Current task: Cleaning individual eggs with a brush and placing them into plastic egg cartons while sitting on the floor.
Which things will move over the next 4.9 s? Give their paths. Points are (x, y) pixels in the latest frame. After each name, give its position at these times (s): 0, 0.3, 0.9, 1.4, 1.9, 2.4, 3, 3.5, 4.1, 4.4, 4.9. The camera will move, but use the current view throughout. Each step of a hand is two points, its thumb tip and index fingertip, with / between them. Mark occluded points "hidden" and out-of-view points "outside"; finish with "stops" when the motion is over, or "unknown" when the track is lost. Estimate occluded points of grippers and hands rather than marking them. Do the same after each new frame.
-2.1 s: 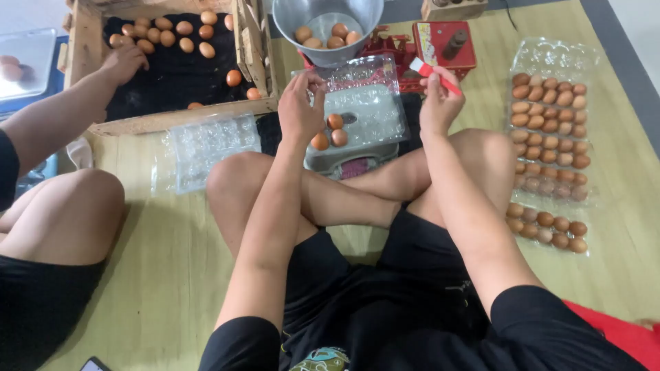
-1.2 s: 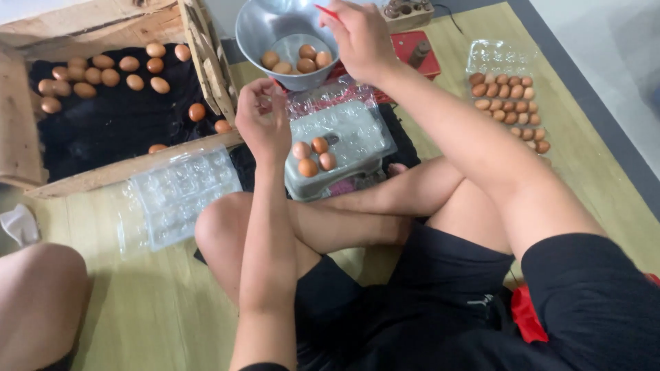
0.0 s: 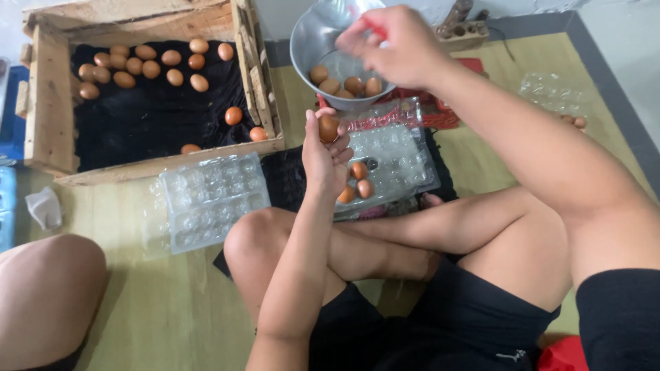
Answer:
red brush with white bristles: (371, 27) (474, 128) (453, 147) (460, 149) (458, 134) (450, 132) (436, 71) (406, 71) (416, 80) (415, 90) (421, 76)
brown egg: (328, 128) (332, 125) (386, 150) (396, 156) (389, 149) (383, 147) (348, 72) (331, 102) (338, 106) stops
left hand: (309, 112)/(332, 115) (323, 118)/(339, 101) (412, 147)/(403, 123) (417, 152)/(412, 128) (398, 139)/(401, 119) (389, 134)/(394, 119) (367, 59)/(373, 44) (335, 86)/(341, 70) (338, 94)/(349, 79) (341, 90)/(349, 75) (346, 93)/(351, 77)
right hand: (337, 43)/(347, 44) (485, 98)/(447, 105) (447, 144)/(443, 139) (456, 147)/(459, 145) (467, 137)/(459, 133) (455, 138)/(444, 132) (455, 70)/(431, 69) (417, 69)/(398, 71) (426, 76)/(405, 81) (422, 82)/(402, 90) (433, 69)/(411, 74)

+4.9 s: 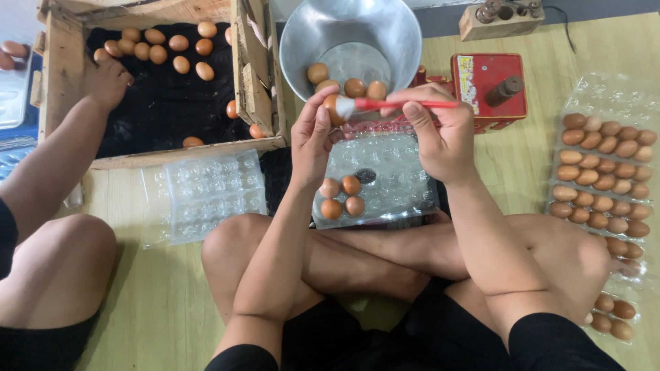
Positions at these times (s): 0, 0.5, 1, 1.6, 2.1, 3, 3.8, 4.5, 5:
red brush with white bristles: (394, 105) (391, 112) (392, 103) (387, 111) (386, 109) (391, 117) (388, 109) (391, 124) (395, 112)
left hand: (321, 109)/(332, 88) (332, 114)/(334, 86) (322, 112)/(331, 87) (321, 112)/(333, 91) (315, 113)/(322, 96) (318, 113)/(327, 94) (326, 117)/(324, 92) (323, 112)/(327, 81) (322, 113)/(329, 85)
right hand: (407, 100)/(384, 100) (396, 107)/(375, 113) (403, 99)/(380, 99) (395, 109)/(374, 109) (396, 109)/(374, 107) (396, 112)/(377, 115) (401, 109)/(375, 108) (397, 113)/(376, 124) (412, 102)/(383, 107)

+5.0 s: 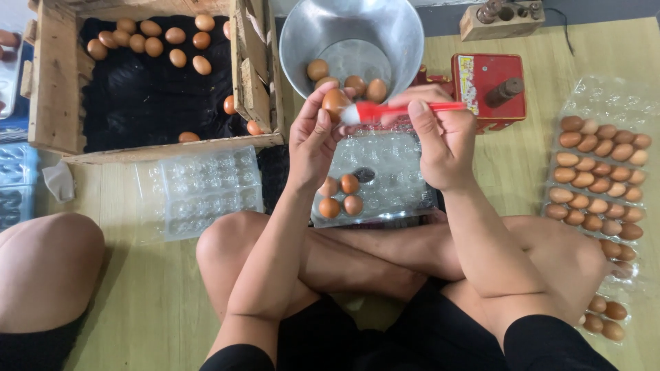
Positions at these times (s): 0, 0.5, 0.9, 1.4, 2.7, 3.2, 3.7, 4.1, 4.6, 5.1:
red brush with white bristles: (400, 110) (396, 97) (398, 113) (395, 109) (393, 113) (389, 110) (388, 116) (385, 114) (386, 113) (393, 118)
brown egg: (336, 104) (334, 104) (335, 105) (334, 103) (330, 109) (326, 109) (324, 104) (322, 102) (332, 106) (341, 110)
left hand: (323, 110)/(331, 82) (330, 113)/(327, 84) (328, 112)/(325, 88) (327, 111)/(326, 86) (320, 113)/(329, 90) (316, 114)/(327, 93) (309, 108)/(322, 80) (313, 110)/(322, 82) (331, 115)/(335, 84) (351, 122)/(343, 89)
right hand: (418, 101)/(387, 105) (416, 98)/(387, 94) (414, 103)/(383, 111) (409, 104)/(383, 103) (406, 108)/(381, 111) (404, 111)/(377, 110) (395, 115)/(373, 115) (393, 118)/(372, 114) (401, 113)/(376, 111) (402, 114)/(379, 117)

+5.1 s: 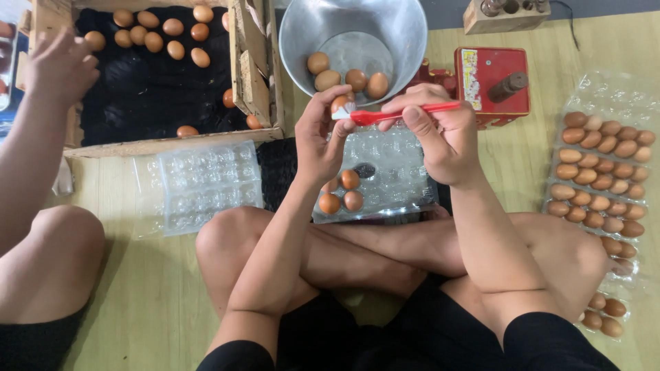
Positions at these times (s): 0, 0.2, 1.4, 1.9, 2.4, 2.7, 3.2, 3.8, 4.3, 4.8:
red brush with white bristles: (395, 113) (395, 107) (393, 109) (393, 109) (392, 108) (399, 100) (393, 118) (405, 100) (404, 99) (388, 113)
left hand: (352, 117)/(344, 83) (340, 113)/(347, 85) (350, 114)/(337, 75) (357, 116)/(340, 80) (365, 117)/(349, 85) (361, 116)/(344, 84) (342, 115)/(340, 81) (352, 121)/(345, 82) (326, 106)/(343, 80) (321, 103)/(337, 78)
right hand: (404, 109)/(381, 113) (406, 104)/(382, 104) (402, 105)/(379, 109) (402, 106)/(382, 106) (400, 104)/(382, 104) (408, 100)/(392, 99) (397, 115)/(377, 121) (419, 98)/(393, 99) (417, 97)/(390, 102) (404, 111)/(379, 119)

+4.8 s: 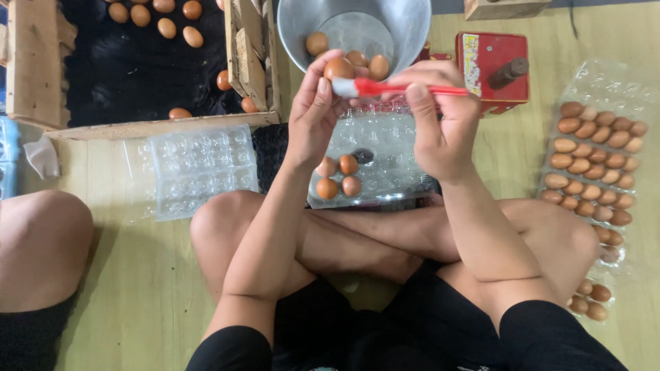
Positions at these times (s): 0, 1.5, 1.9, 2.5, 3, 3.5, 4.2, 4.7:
red brush with white bristles: (398, 89) (549, 280) (607, 195) (564, 200) (584, 206) (483, 208) (434, 177) (450, 167)
brown egg: (339, 72) hidden (369, 162) (369, 162) (369, 162) (369, 162) hidden hidden
light brown egg: (317, 43) (317, 43) hidden hidden hidden (367, 143) (373, 153) (380, 153)
left hand: (326, 80)/(342, 54) (384, 169)/(388, 158) (376, 76)/(378, 72) (322, 40)/(314, 34) (336, 14)/(324, 22) (352, 129)/(379, 132) (363, 139)/(388, 144) (371, 140)/(397, 138)
right hand: (416, 85)/(387, 96) (585, 305)/(557, 273) (621, 190)/(614, 191) (578, 192)/(562, 194) (597, 196)/(579, 197) (500, 209)/(475, 198) (448, 171)/(426, 168) (465, 166)/(441, 163)

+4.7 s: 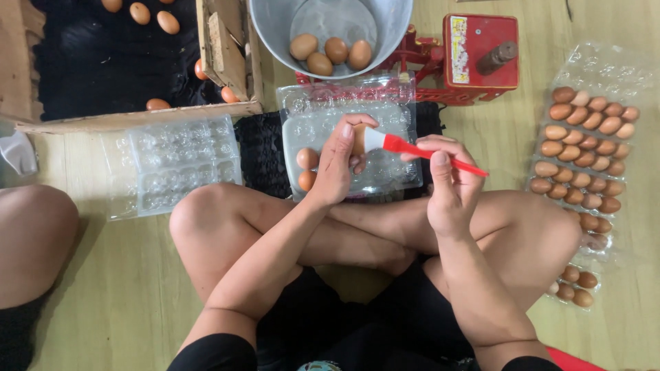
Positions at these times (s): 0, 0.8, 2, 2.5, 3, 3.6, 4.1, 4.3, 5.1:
red brush with white bristles: (425, 154) (413, 157) (421, 149) (419, 149) (408, 139) (412, 147) (425, 139) (429, 140) (428, 148)
left hand: (346, 126)/(374, 124) (347, 123)/(369, 140) (353, 126)/(369, 133) (343, 121)/(378, 125) (337, 119)/(357, 126) (338, 120)/(367, 107) (357, 130)/(366, 113) (368, 141)/(366, 110) (361, 130)/(378, 111)
right hand: (439, 152)/(416, 150) (427, 152)/(404, 151) (430, 145)/(410, 145) (429, 145)/(409, 142) (419, 135)/(397, 134) (420, 140)/(399, 141) (436, 133)/(415, 132) (441, 134)/(419, 135) (436, 142)/(415, 142)

